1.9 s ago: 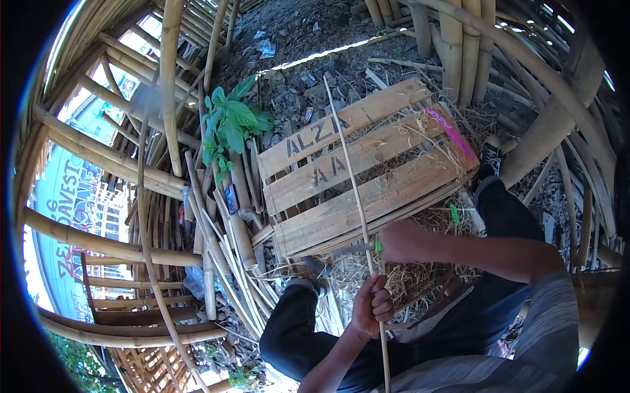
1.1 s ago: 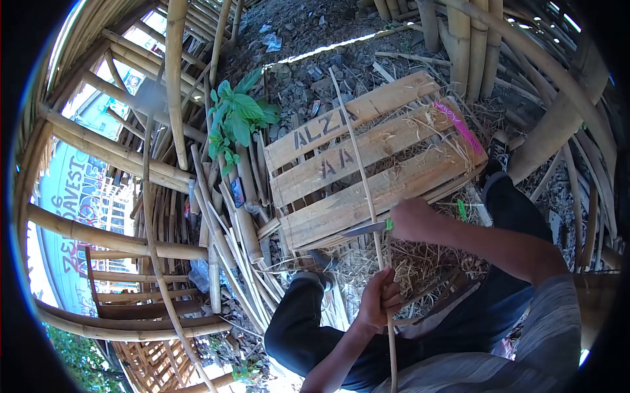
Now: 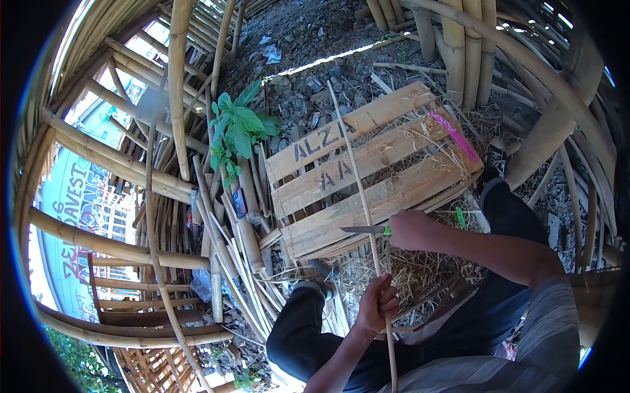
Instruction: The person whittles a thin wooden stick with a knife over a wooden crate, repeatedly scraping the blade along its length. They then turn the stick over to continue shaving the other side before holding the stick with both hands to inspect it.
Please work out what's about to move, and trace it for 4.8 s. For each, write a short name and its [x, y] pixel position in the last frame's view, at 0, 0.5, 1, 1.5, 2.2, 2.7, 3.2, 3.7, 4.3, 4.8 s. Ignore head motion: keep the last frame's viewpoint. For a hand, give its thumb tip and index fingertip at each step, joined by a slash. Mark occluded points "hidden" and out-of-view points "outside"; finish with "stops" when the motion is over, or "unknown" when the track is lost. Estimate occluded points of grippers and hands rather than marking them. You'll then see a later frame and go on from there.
green-handled knife: [383, 230] [383, 231] [382, 229] [380, 225] [380, 229] [380, 226] [387, 221] [379, 255] [381, 242] [386, 224]
right hand: [397, 238]/[402, 233] [396, 238]/[402, 233] [393, 236]/[400, 232] [372, 234]/[377, 244] [373, 238]/[378, 248] [375, 238]/[378, 246] [379, 233]/[383, 240] [385, 260]/[394, 252] [391, 241]/[398, 239] [397, 227]/[404, 223]

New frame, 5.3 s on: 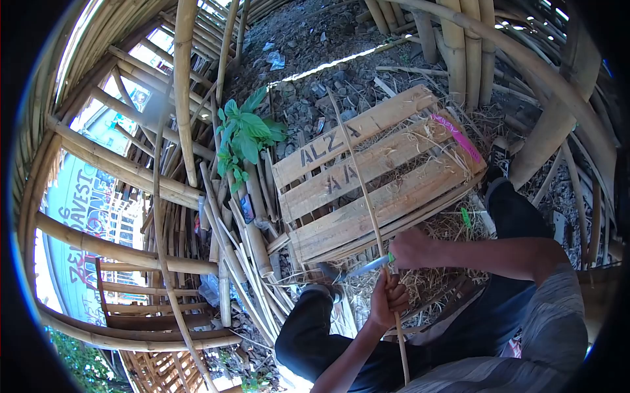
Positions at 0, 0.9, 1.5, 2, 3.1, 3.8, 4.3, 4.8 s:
thin wooden stick: [376, 228] [381, 222] [378, 220] hidden [369, 215] [373, 215] [374, 204] [373, 221]
green-handled knife: [386, 259] [392, 227] [396, 199] [390, 229] [386, 240] [386, 237] [390, 190] [378, 226]
right hand: [398, 259]/[404, 252] [403, 235]/[409, 232] [400, 212]/[409, 211] [401, 235]/[407, 231] [393, 244]/[398, 236] [393, 236]/[399, 231] [384, 204]/[384, 212] [374, 236]/[383, 239]

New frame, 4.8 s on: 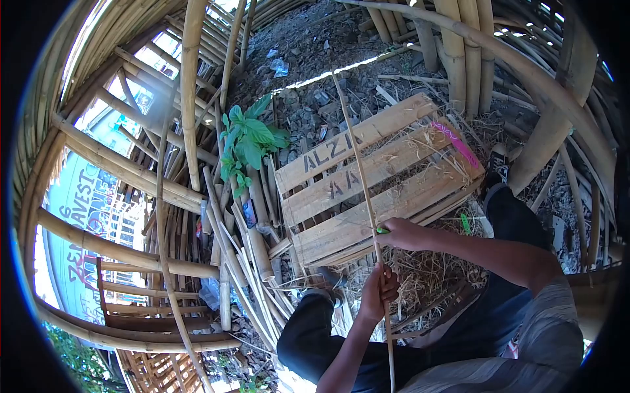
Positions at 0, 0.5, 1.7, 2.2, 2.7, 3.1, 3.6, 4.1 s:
thin wooden stick: [374, 224] [375, 225] [386, 220] [375, 223] [376, 224] [375, 228] stops
green-handled knife: [379, 230] [383, 243] [387, 227] [397, 190] [395, 196] [383, 258] [383, 246] [384, 251]
left hand: [378, 264]/[389, 277] [377, 264]/[383, 277] [392, 272]/[390, 288] [380, 273]/[380, 289] [382, 273]/[380, 290] stops
right hand: [375, 239]/[384, 242] [385, 249]/[393, 243] [398, 229]/[402, 223] [405, 202]/[412, 199] [401, 208]/[408, 206] [394, 254]/[399, 248] [394, 250]/[399, 244] [397, 250]/[401, 244]

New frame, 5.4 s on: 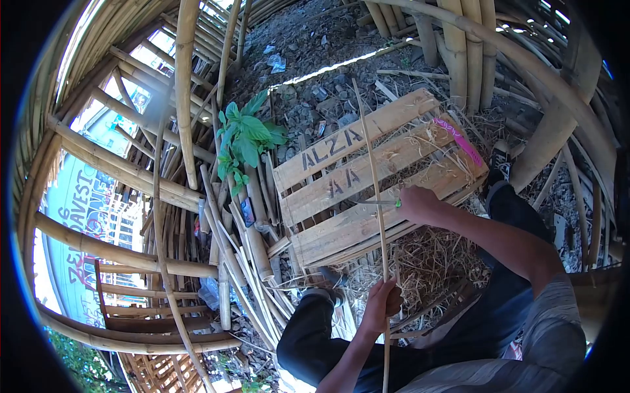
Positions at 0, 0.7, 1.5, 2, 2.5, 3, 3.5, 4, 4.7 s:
green-handled knife: [394, 203] [396, 206] [392, 218] [389, 227] [387, 235] [387, 236] [386, 237] [394, 216] [386, 247]
right hand: [404, 210]/[410, 207] [406, 211]/[410, 208] [405, 224]/[408, 219] [402, 230]/[405, 224] [399, 239]/[403, 232] unknown

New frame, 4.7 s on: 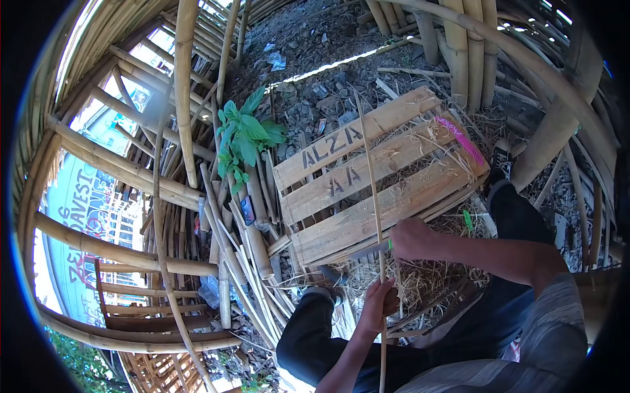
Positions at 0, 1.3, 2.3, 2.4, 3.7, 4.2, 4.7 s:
thin wooden stick: [379, 230] [384, 214] [391, 210] [395, 209] [374, 229] stops
green-handled knife: [387, 246] [393, 196] [394, 184] [397, 179] [382, 262] [386, 236] [383, 266]
left hand: [390, 279]/[385, 291] [387, 276]/[386, 294] [393, 275]/[403, 282] [394, 275]/[403, 283] [381, 273]/[379, 288] stops
right hand: [399, 244]/[404, 239] [388, 209]/[393, 218] [386, 197]/[390, 210] [388, 192]/[394, 204] [394, 260]/[401, 254] [394, 254]/[402, 248] [391, 267]/[398, 261]

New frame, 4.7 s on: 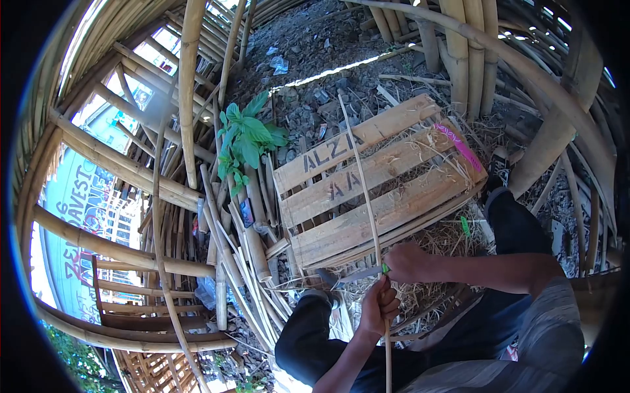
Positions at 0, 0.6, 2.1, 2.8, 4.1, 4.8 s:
green-handled knife: [382, 269] [378, 272] [381, 272] [383, 251] [382, 256] [388, 244]
right hand: [389, 271]/[396, 264] [391, 268]/[395, 261] [391, 262]/[401, 260] [390, 262]/[400, 259] [391, 264]/[399, 260] [392, 258]/[399, 256]

